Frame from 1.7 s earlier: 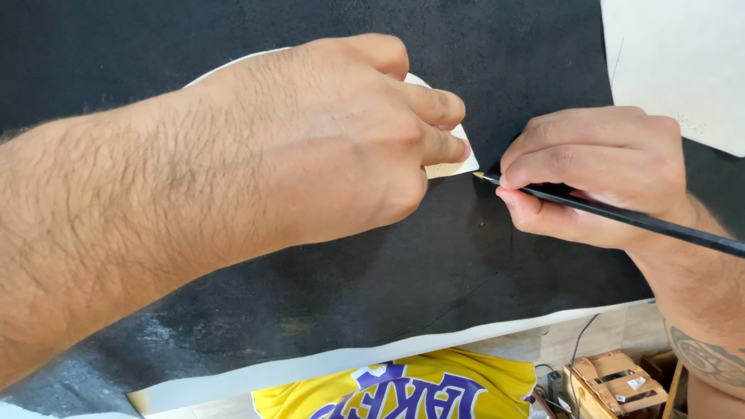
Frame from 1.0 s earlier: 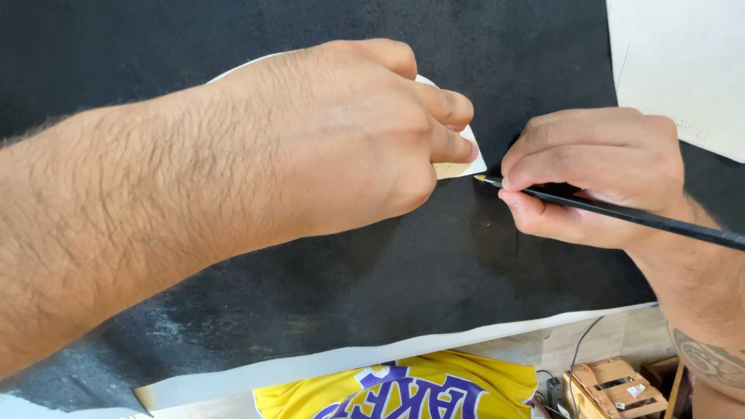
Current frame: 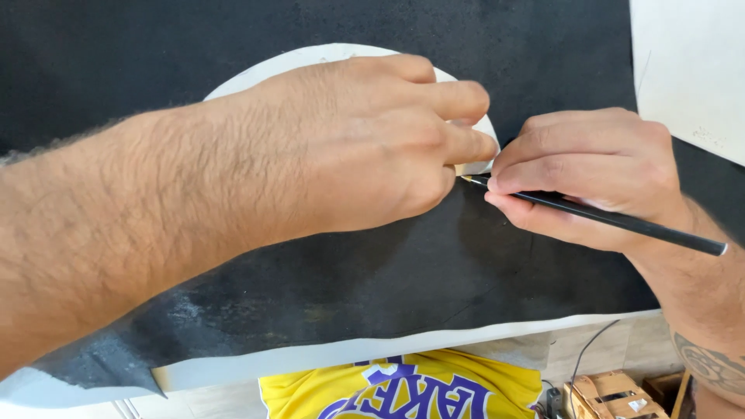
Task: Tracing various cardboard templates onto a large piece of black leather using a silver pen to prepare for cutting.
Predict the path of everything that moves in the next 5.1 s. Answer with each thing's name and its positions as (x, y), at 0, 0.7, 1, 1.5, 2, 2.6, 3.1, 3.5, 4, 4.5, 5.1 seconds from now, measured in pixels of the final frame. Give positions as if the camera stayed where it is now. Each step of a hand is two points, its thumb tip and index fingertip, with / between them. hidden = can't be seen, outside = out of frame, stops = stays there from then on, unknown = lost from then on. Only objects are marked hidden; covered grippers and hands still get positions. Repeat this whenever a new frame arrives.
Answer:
black pen: (595, 213) (525, 210) (482, 219) (720, 157) (651, 187) (653, 177) (669, 173) (660, 172) (658, 157) (663, 164) (630, 127)
left hand: (422, 175)/(404, 179) (347, 161)/(386, 152) (336, 164)/(351, 159) (371, 168)/(367, 175) (423, 184)/(419, 185) (444, 162)/(439, 168) (450, 185)/(462, 161) (460, 213)/(494, 149) (457, 231)/(496, 151) stops
right hand: (487, 187)/(500, 188) (407, 201)/(424, 194) (374, 204)/(393, 199) (599, 157)/(603, 140) (538, 179)/(545, 175) (533, 168)/(542, 171) (541, 161)/(552, 168) (539, 161)/(550, 168) (539, 151)/(551, 160) (539, 153)/(549, 161) (526, 146)/(535, 159)

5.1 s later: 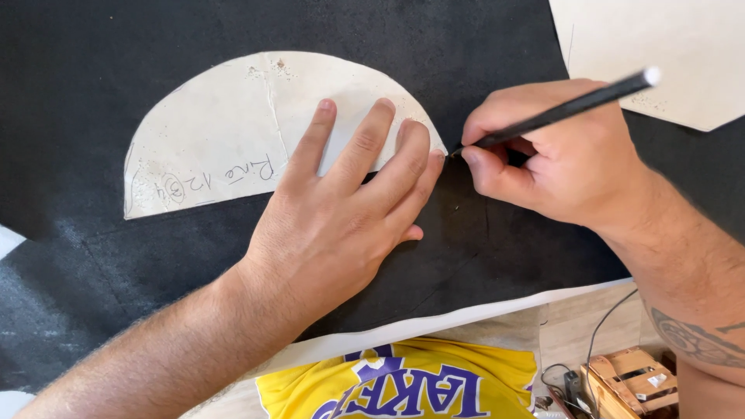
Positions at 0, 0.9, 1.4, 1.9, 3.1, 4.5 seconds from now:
black pen: (556, 114) (520, 235) (502, 211) (481, 164) (388, 48) (112, 150)
left hand: (411, 226)/(432, 150) (415, 230)/(429, 149) (413, 234)/(427, 152) (365, 166)/(388, 143) (286, 164)/(304, 130) (377, 273)/(343, 133)
right hand: (466, 142)/(476, 153) (477, 187)/(485, 190) (458, 163)/(464, 167) (429, 120)/(433, 128) (312, 31)/(330, 42) (80, 175)/(92, 172)

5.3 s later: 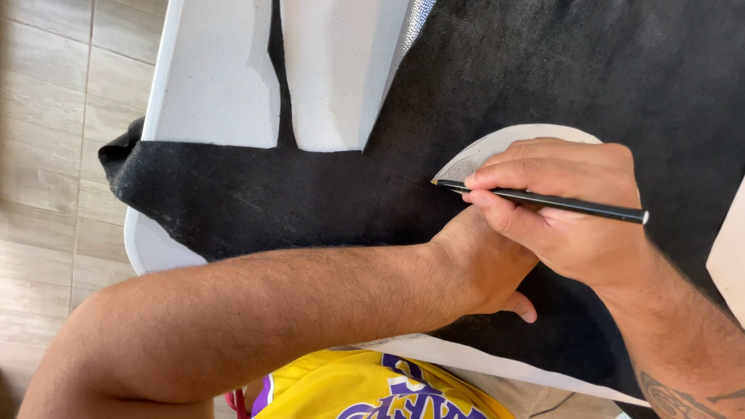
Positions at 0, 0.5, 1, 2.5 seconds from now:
black pen: (540, 200) (538, 200) outside (717, 389)
semicircular cardboard template: (501, 145) (501, 145) (501, 145) (459, 133)
left hand: (538, 317)/(543, 220) (540, 314)/(529, 223) (529, 321)/(592, 196) (539, 259)/(591, 245)
right hand: (473, 189)/(476, 186) (468, 193)/(472, 189) outside (719, 361)/(713, 350)

